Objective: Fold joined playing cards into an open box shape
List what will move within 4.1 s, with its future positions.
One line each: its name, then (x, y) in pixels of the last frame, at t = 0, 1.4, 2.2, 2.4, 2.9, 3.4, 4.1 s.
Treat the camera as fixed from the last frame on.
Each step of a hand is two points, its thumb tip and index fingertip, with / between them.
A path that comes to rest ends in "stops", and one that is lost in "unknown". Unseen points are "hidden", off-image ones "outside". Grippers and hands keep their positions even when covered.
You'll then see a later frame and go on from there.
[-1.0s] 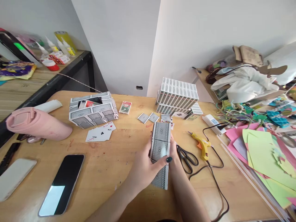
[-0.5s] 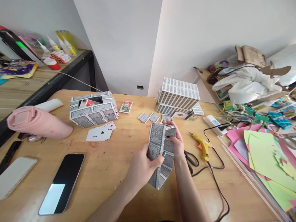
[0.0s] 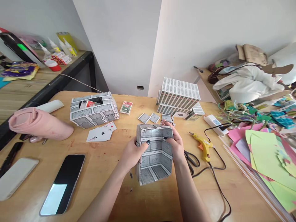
open tray of joined playing cards: (154, 154) (148, 150) (147, 156) (146, 157) (140, 154) (142, 160) (142, 161)
left hand: (147, 143)/(147, 142) (139, 138)/(139, 135) (129, 132)/(136, 125) (132, 132)/(137, 126) (129, 145)/(133, 140) (130, 140)/(133, 141) (131, 140)/(136, 139)
right hand: (166, 138)/(167, 122) (165, 137)/(161, 129) (163, 137)/(162, 127) (164, 135)/(162, 128) (162, 137)/(163, 129) (154, 141)/(151, 142) (152, 142)/(145, 142)

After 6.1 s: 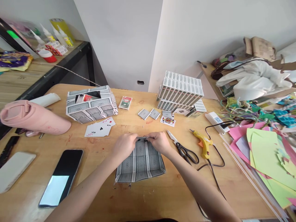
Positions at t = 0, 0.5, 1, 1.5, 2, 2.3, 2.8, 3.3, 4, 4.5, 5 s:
open tray of joined playing cards: (141, 160) (143, 161) (146, 144) (145, 140) (150, 137) (152, 159) (151, 149) (148, 146) (145, 135) (147, 136) (150, 130)
left hand: (136, 139)/(136, 143) (138, 139)/(140, 140) (138, 149)/(143, 150) (139, 150)/(145, 148) (152, 160)/(159, 151) (146, 134)/(152, 123) (141, 135)/(144, 132) (142, 137)/(144, 136) (139, 130)/(142, 126) (143, 128)/(144, 128) (142, 124)/(141, 125)
right hand: (149, 139)/(144, 139) (156, 138)/(151, 139) (163, 146)/(160, 151) (160, 140)/(155, 139) (157, 141)/(151, 145) (156, 149)/(159, 155) (156, 138)/(152, 142) (147, 156)/(150, 138) (144, 145)/(145, 122) (146, 145)/(148, 124) (188, 142)/(193, 133)

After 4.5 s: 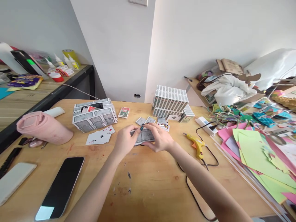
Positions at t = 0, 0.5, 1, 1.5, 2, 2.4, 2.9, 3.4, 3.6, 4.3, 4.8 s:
open tray of joined playing cards: (144, 136) (147, 132) (149, 132) (149, 132) (147, 135) (144, 132) (143, 131) (142, 131) (143, 131) (142, 133) (143, 133)
left hand: (140, 129)/(142, 130) (140, 126)/(139, 128) (143, 126)/(141, 128) (143, 126)/(141, 128) (141, 125)/(140, 128) (138, 122)/(138, 123) (130, 140)/(136, 121) (133, 137)/(135, 124) (132, 139)/(136, 124) (130, 143)/(133, 128) (126, 145)/(133, 129)
right hand: (144, 144)/(144, 125) (180, 140)/(183, 132) (199, 159)/(196, 145) (202, 160)/(196, 153) (154, 143)/(156, 121) (146, 137)/(146, 123) (145, 136)/(146, 123) (145, 134)/(146, 122) (145, 135)/(146, 123) stops

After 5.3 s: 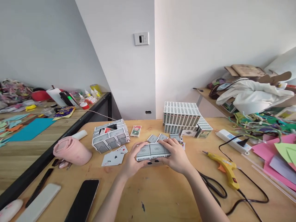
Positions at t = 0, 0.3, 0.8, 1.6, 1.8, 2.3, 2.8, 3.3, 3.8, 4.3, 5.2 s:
open tray of joined playing cards: (154, 152) (154, 152) (152, 152) (156, 151) (159, 152) (159, 160) (160, 162) (160, 159) (160, 159) (159, 162) (151, 158)
left hand: (149, 160)/(148, 143) (146, 159)/(151, 151) (148, 159)/(150, 145) (151, 159)/(151, 140) (153, 156)/(154, 143) (155, 164)/(154, 146) (154, 180)/(154, 182) (152, 174)/(150, 180) (152, 175)/(149, 181) (143, 166)/(149, 148) (125, 160)/(123, 153)
right hand: (158, 157)/(158, 142) (159, 156)/(157, 143) (158, 157)/(156, 143) (167, 157)/(163, 142) (167, 155)/(162, 143) (168, 166)/(164, 148) (167, 183)/(168, 182) (166, 181)/(170, 183) (161, 181)/(165, 182) (175, 180)/(163, 178) (177, 169)/(170, 158)

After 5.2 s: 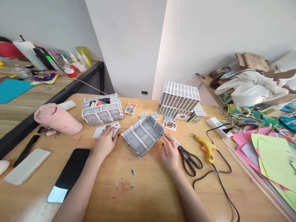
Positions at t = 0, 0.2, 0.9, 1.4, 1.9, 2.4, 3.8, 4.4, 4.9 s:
open tray of joined playing cards: (143, 136) (143, 136) (143, 136) (144, 136) (150, 135) (148, 133) (148, 133) hidden hidden
ace of clubs playing card: (109, 131) (108, 130) (157, 160) (169, 148) (166, 128) (170, 133) (163, 135) (164, 128) (163, 124)
left hand: (116, 135)/(115, 128) (114, 135)/(115, 133) (152, 175)/(159, 174) (145, 156)/(136, 153) (156, 134)/(150, 133) (149, 118)/(141, 128) (153, 118)/(145, 128) (160, 139)/(161, 118) (158, 133)/(158, 117)
right hand: (165, 146)/(161, 137) (167, 146)/(163, 139) (155, 158)/(150, 160) (179, 140)/(163, 142) (170, 128)/(169, 119) (172, 129)/(168, 122) (166, 130)/(159, 125) (174, 123)/(172, 121) (171, 122)/(171, 124)

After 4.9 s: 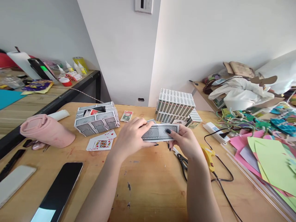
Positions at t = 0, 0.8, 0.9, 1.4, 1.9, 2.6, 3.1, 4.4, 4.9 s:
ace of clubs playing card: (160, 133) (160, 133) (161, 133) (159, 132) (156, 132) (155, 132) (157, 133) (149, 139) (141, 141)
left hand: (155, 142)/(154, 125) (153, 140)/(154, 125) (154, 140)/(154, 124) (155, 140)/(155, 124) (153, 139)/(154, 124) (154, 140)/(154, 125) (157, 143)/(154, 125) (149, 130)/(155, 129) (147, 126)/(153, 126)
right hand: (168, 130)/(169, 132) (165, 132)/(167, 134) (166, 132)/(168, 134) (163, 132)/(165, 135) (163, 128)/(164, 134) (161, 129)/(164, 134) (172, 127)/(166, 124) (163, 133)/(153, 135) (153, 141)/(146, 131)

